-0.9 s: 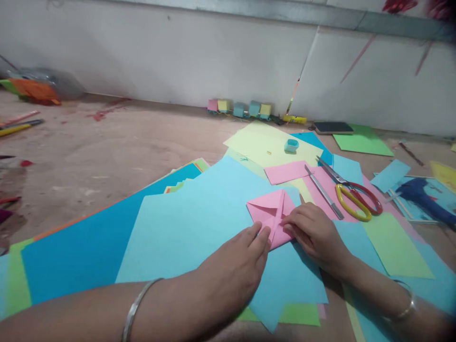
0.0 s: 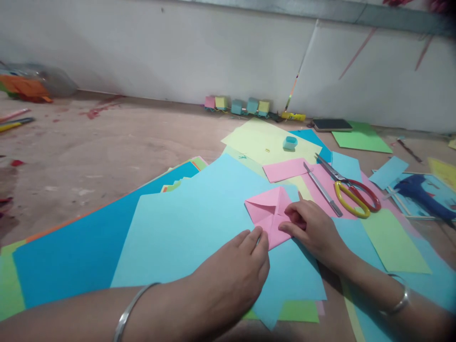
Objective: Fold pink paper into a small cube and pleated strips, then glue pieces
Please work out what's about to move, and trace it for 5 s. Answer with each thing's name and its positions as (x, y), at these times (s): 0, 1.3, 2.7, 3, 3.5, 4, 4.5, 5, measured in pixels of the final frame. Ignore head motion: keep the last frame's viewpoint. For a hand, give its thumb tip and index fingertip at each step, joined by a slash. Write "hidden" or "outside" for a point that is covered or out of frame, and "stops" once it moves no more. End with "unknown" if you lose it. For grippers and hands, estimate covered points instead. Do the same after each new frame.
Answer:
left hand: (258, 270)/(267, 252) (265, 278)/(279, 242) (272, 284)/(271, 249) (267, 273)/(266, 255) (269, 277)/(269, 262) unknown
right hand: (280, 221)/(288, 218) (286, 227)/(303, 221) (302, 232)/(300, 241) (312, 233)/(305, 247) (315, 243)/(300, 251) (307, 239)/(301, 254) (308, 229)/(299, 238) (301, 237)/(285, 225)

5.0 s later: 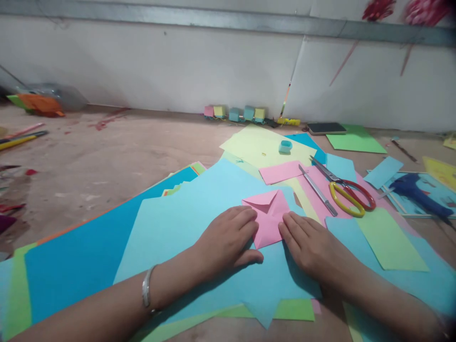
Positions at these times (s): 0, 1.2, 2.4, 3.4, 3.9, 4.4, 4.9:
folded pink paper: (268, 218) (265, 220) (264, 243) (265, 236) (268, 213) (270, 202) (275, 215)
left hand: (270, 259)/(257, 234) (253, 227)/(252, 235) (261, 222)/(264, 243) (250, 233)/(250, 233) (263, 225)/(252, 193) (258, 208)/(254, 201) (258, 221)/(252, 218)
right hand: (295, 235)/(280, 224) (281, 236)/(272, 229) (286, 239)/(277, 243) (281, 232)/(278, 225) (287, 215)/(288, 224) (285, 209)/(286, 218) (285, 214)/(282, 211)

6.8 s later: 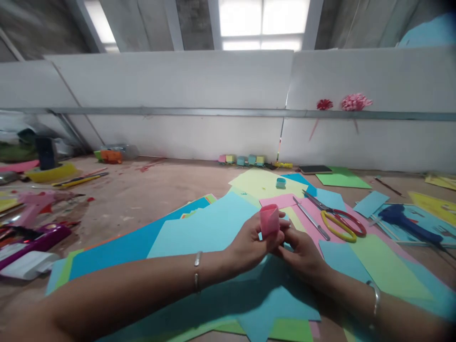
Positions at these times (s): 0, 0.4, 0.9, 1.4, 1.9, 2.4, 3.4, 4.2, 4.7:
folded pink paper: (270, 222) (263, 227) (266, 226) (266, 229) (264, 226) (268, 233) (265, 225) (270, 233) (271, 234)
left hand: (288, 239)/(289, 232) (276, 228)/(288, 234) (271, 227)/(278, 231) (271, 237)/(274, 245) (274, 228)/(273, 242) (278, 230)/(280, 275) (267, 220)/(263, 224) stops
right hand: (270, 245)/(275, 250) (269, 250)/(273, 258) (297, 233)/(282, 222) (272, 225)/(271, 237) (271, 211)/(269, 222) (271, 217)/(274, 232) (274, 215)/(271, 224) (275, 222)/(270, 223) (274, 215)/(272, 219)

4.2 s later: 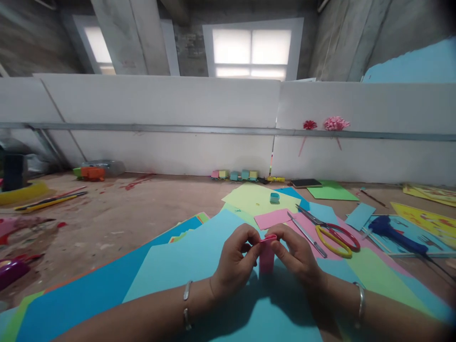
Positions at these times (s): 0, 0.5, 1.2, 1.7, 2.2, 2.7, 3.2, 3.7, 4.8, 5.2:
folded pink paper: (267, 255) (268, 256) (271, 281) (261, 238) (258, 224) (259, 235) (263, 238) (263, 231) (268, 242) (266, 249)
left hand: (264, 241)/(258, 248) (265, 237)/(258, 244) (270, 236)/(262, 245) (264, 240)/(262, 238) (270, 239)/(264, 233) (268, 237)/(266, 241) (260, 243)/(267, 241) (252, 237)/(260, 238) (268, 255)/(265, 258) (279, 261)/(273, 260)
right hand: (272, 242)/(266, 243) (271, 234)/(269, 239) (264, 243)/(266, 249) (272, 235)/(268, 240) (264, 239)/(266, 244) (283, 230)/(274, 227) (281, 235)/(274, 239) (276, 225)/(270, 229) (279, 227)/(276, 233) (280, 228)/(274, 224)

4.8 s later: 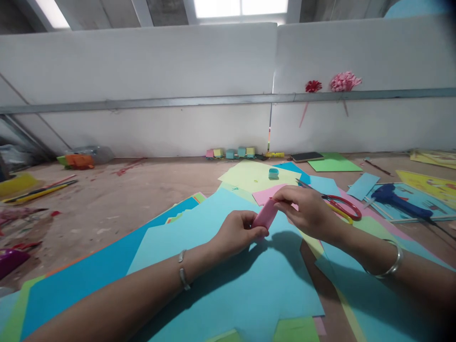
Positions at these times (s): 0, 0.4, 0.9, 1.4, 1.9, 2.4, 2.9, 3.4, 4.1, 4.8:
folded pink paper: (265, 218) (263, 224) (262, 227) (259, 225) (262, 241) (263, 237) (267, 221) (262, 222) (254, 229) (262, 227)
left hand: (266, 230)/(263, 233) (277, 236)/(271, 234) (275, 233)/(273, 239) (276, 230)/(269, 234) (268, 217)/(263, 218) (272, 219)/(264, 228) (272, 231)/(267, 233) (250, 223)/(254, 225) (252, 246)/(250, 247) (252, 250)/(249, 252)
right hand: (277, 201)/(274, 208) (278, 203)/(271, 199) (272, 205)/(269, 199) (268, 213)/(273, 223) (266, 219)/(281, 237) (271, 212)/(278, 229) (277, 199)/(279, 206) (276, 210)/(276, 215) (263, 232)/(265, 235) (271, 247)/(274, 254)

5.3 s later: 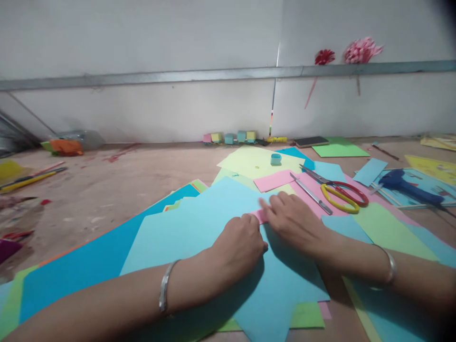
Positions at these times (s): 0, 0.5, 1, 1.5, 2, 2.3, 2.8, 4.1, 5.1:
folded pink paper: (261, 217) (273, 212) (266, 210) (261, 210) (264, 205) (260, 205) (260, 209) (266, 207) (264, 206)
left hand: (256, 243)/(252, 244) (261, 228)/(254, 226) (250, 208)/(254, 201) (248, 210)/(258, 206) (251, 209)/(263, 199) (247, 204)/(257, 197) (246, 204)/(253, 197) (267, 229)/(257, 212) (256, 208)/(255, 216)
right hand: (277, 215)/(276, 220) (297, 204)/(291, 210) (277, 194)/(279, 196) (275, 207)/(262, 200) (281, 197)/(268, 190) (286, 201)/(274, 208) (285, 206)/(273, 217) (274, 208)/(270, 213) (272, 205)/(274, 212)

